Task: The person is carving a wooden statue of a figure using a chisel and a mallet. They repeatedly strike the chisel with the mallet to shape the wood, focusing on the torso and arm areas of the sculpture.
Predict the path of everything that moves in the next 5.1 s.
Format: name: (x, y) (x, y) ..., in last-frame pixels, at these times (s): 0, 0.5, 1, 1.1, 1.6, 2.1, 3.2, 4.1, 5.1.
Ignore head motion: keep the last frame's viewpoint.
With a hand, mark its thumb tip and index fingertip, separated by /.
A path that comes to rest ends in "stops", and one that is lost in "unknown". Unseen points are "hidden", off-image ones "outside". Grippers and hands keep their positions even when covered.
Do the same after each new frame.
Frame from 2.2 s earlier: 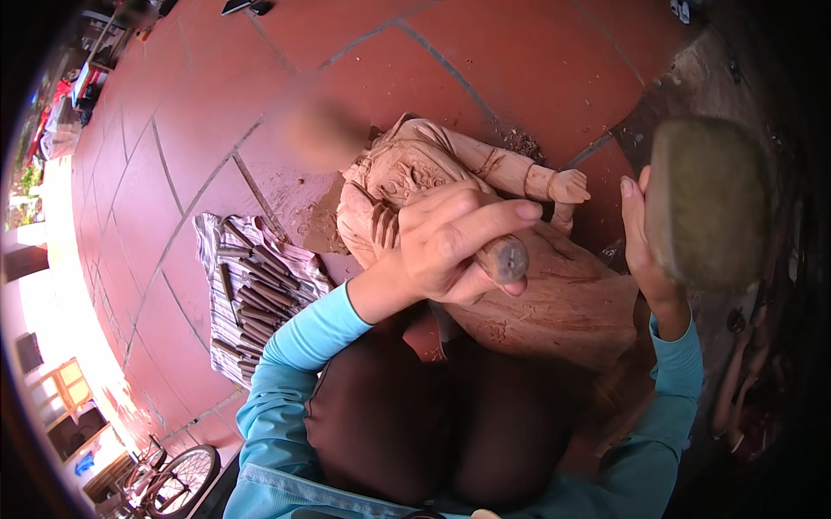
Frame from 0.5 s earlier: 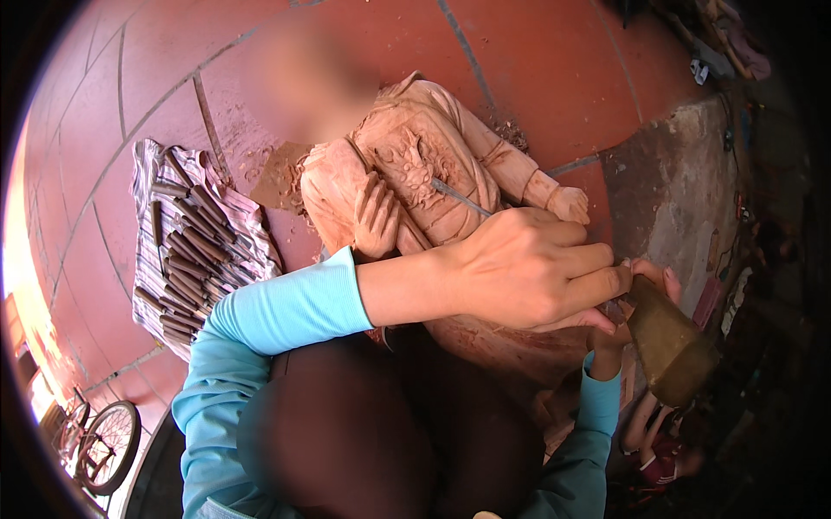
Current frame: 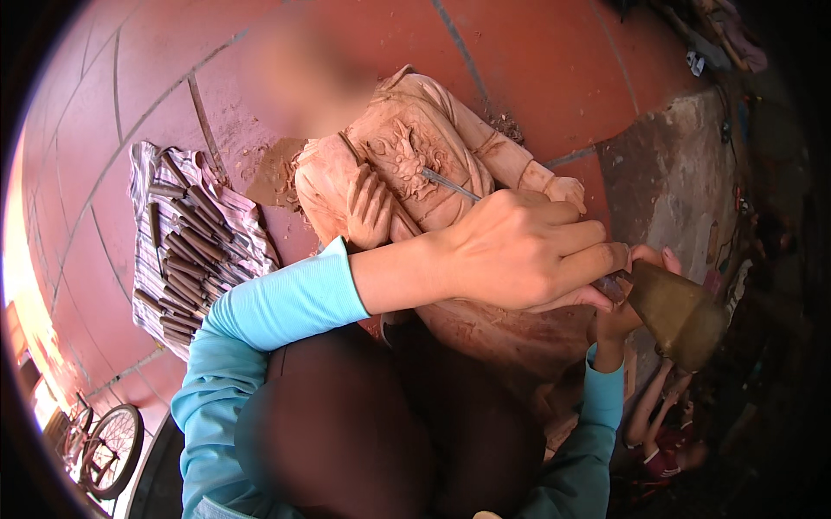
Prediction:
green mallet: (673, 311) (675, 278) (682, 299) (690, 297) (693, 214) (683, 275) (619, 357) (626, 358) (648, 353)
wood-handled chisel: (513, 221) (525, 210) (520, 208) (520, 204) (520, 176) (516, 210) (491, 250) (490, 246) (498, 238)
left hand: (589, 300)/(611, 251) (600, 271)/(626, 228) (599, 267)/(620, 219) (607, 265)/(628, 214) (624, 205)/(636, 147) (602, 273)/(627, 221) (546, 347)/(575, 315) (551, 345)/(584, 298) (560, 333)/(594, 284)
right hand: (604, 259)/(654, 245) (612, 249)/(631, 238) (628, 254)/(661, 239) (633, 251)/(669, 236) (629, 213)/(653, 200) (613, 251)/(637, 237) (595, 261)/(636, 277) (606, 263)/(645, 282) (615, 266)/(662, 268)

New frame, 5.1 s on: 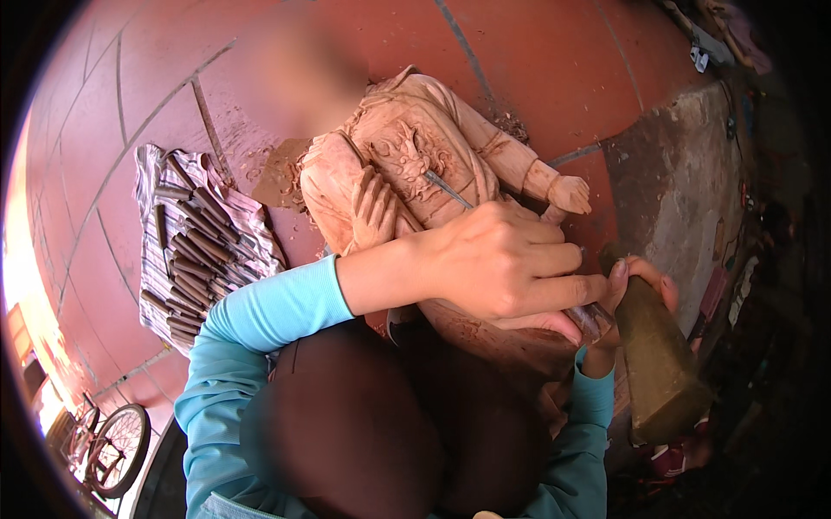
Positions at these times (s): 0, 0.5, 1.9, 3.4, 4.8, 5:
green mallet: (653, 353) (677, 280) (693, 314) (703, 332) (692, 247) (687, 275)
wood-handled chisel: (504, 237) (508, 228) (517, 213) (518, 213) (526, 202) (515, 229)
left hand: (565, 333)/(599, 283) (584, 284)/(617, 246) (598, 284)/(609, 230) (597, 295)/(619, 216) (602, 259)/(624, 205) (586, 298)/(617, 263)
right hand: (621, 265)/(668, 268) (620, 248)/(642, 232) (629, 262)/(667, 246) (644, 257)/(679, 247) (635, 239)/(657, 225) (629, 241)/(642, 234)

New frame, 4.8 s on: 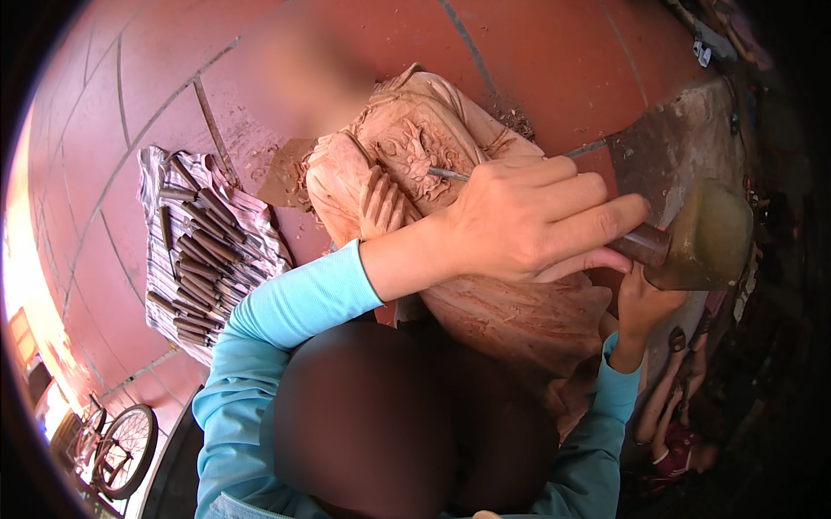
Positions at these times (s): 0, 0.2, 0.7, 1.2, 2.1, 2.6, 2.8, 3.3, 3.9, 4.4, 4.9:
green mallet: (697, 244) (692, 272) (687, 347) (670, 384) (636, 407) (564, 419) (550, 412) (567, 421) (535, 417) (547, 425) (572, 436)
wood-handled chisel: (532, 201) (521, 228) (514, 237) (475, 261) (469, 274) (448, 279) (432, 280) (445, 279) (418, 280) stops
left hand: (608, 258)/(630, 203) (592, 296)/(623, 261) (583, 336)/(604, 265) (513, 381)/(526, 317) (523, 353)/(530, 364) (514, 376)/(535, 360) (501, 374)/(496, 362) (518, 374)/(515, 367) (480, 373)/(460, 351) (491, 390)/(457, 365) (492, 382)/(460, 356)
right hand: (640, 235)/(662, 221) (634, 237)/(648, 231) (635, 273)/(667, 267) (625, 297)/(667, 290) (608, 315)/(660, 320) (625, 312)/(631, 359) (618, 313)/(619, 353) (613, 320)/(631, 357) (612, 312)/(599, 363) (609, 315)/(611, 359) (608, 319)/(628, 371)

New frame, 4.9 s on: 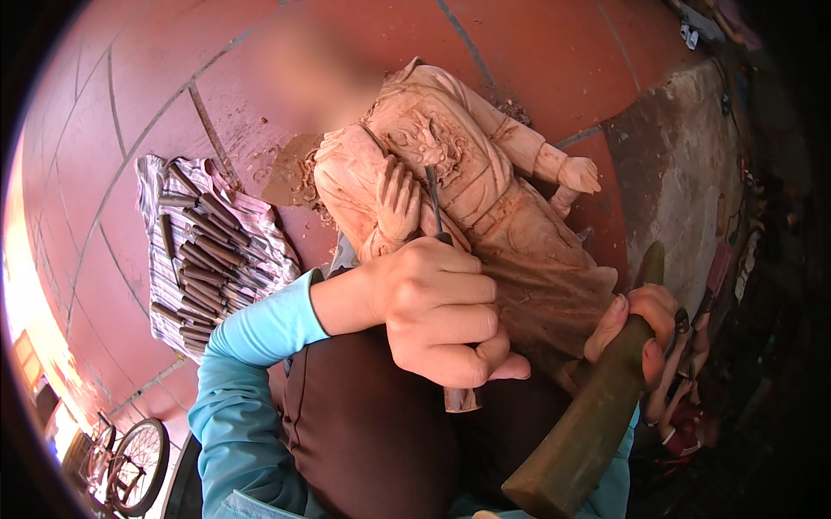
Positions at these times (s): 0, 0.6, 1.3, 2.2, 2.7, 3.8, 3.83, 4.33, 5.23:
green mallet: (597, 409) (599, 411) (589, 393) (594, 401) (595, 402) (683, 332) (689, 341) (593, 281) (580, 261)
wood-handled chisel: (444, 266) (461, 267) (468, 266) (467, 262) (467, 263) (311, 105) (413, 126) (419, 326) (206, 328)
left hand: (518, 360)/(487, 336) (530, 358)/(522, 338) (537, 359)/(545, 356) (537, 361)/(548, 345) (537, 362)/(552, 348) (320, 78)/(441, 33) (447, 194)/(500, 112) (457, 314)/(462, 279) (228, 310)/(207, 302)
right hand: (621, 295)/(647, 339) (621, 302)/(650, 347) (626, 282)/(657, 314) (616, 284)/(648, 315) (616, 283)/(650, 316) (647, 233)/(691, 214) (644, 234)/(687, 215) (598, 291)/(627, 259) (577, 313)/(606, 301)

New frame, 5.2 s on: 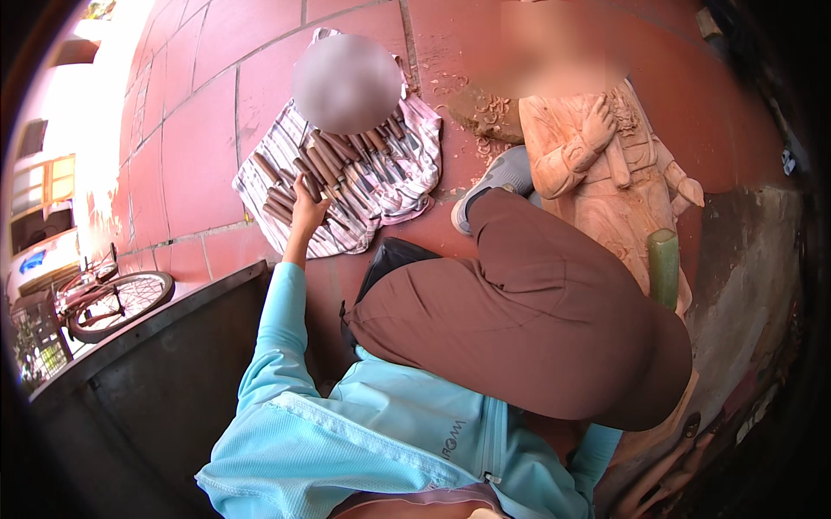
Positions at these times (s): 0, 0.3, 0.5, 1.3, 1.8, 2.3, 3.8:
green mallet: (663, 272) (670, 256) (673, 257) (662, 273) (646, 296) (662, 327) (663, 287)
wood-handled chisel: (313, 186) (293, 194) (293, 194) hidden hidden hidden hidden
wood-handled chisel: hidden hidden (357, 171) (375, 173) (365, 126) (340, 5) (671, 158)
left hand: (323, 198)/(305, 182) (331, 173)/(327, 167) (362, 166)/(358, 166) (367, 172)/(361, 169) (332, 160)/(337, 164) (354, 65)/(366, 52) (718, 227)/(721, 204)
right hand: (654, 312)/(678, 309) (654, 322)/(677, 318) (654, 328)/(677, 324) (651, 294)/(671, 285) (635, 309)/(665, 306) (675, 299)/(715, 266) (659, 154)/(654, 134)

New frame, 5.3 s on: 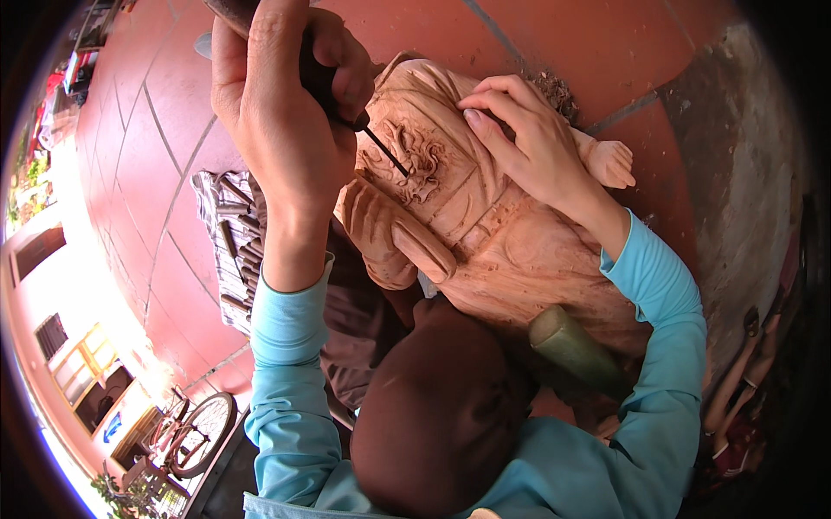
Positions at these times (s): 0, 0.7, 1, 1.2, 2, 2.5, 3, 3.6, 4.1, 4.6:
wood-handled chisel: (335, 97) (360, 102) (367, 101) (377, 100) (349, 109) (333, 114) (396, 90) (463, 274) (438, 272) (448, 272)
left hand: outside outside outside outside outside (243, 7)/outside outside (549, 411)/(575, 365) (497, 417)/(515, 404) (489, 394)/(507, 372)
right hand: (473, 118)/(470, 108) (472, 117)/(470, 107) (474, 116)/(469, 105) (474, 117)/(469, 104) (472, 118)/(471, 109) (472, 116)/(468, 105) (469, 117)/(469, 108) (466, 238)/(437, 211) (449, 232)/(435, 210) (455, 235)/(432, 210)

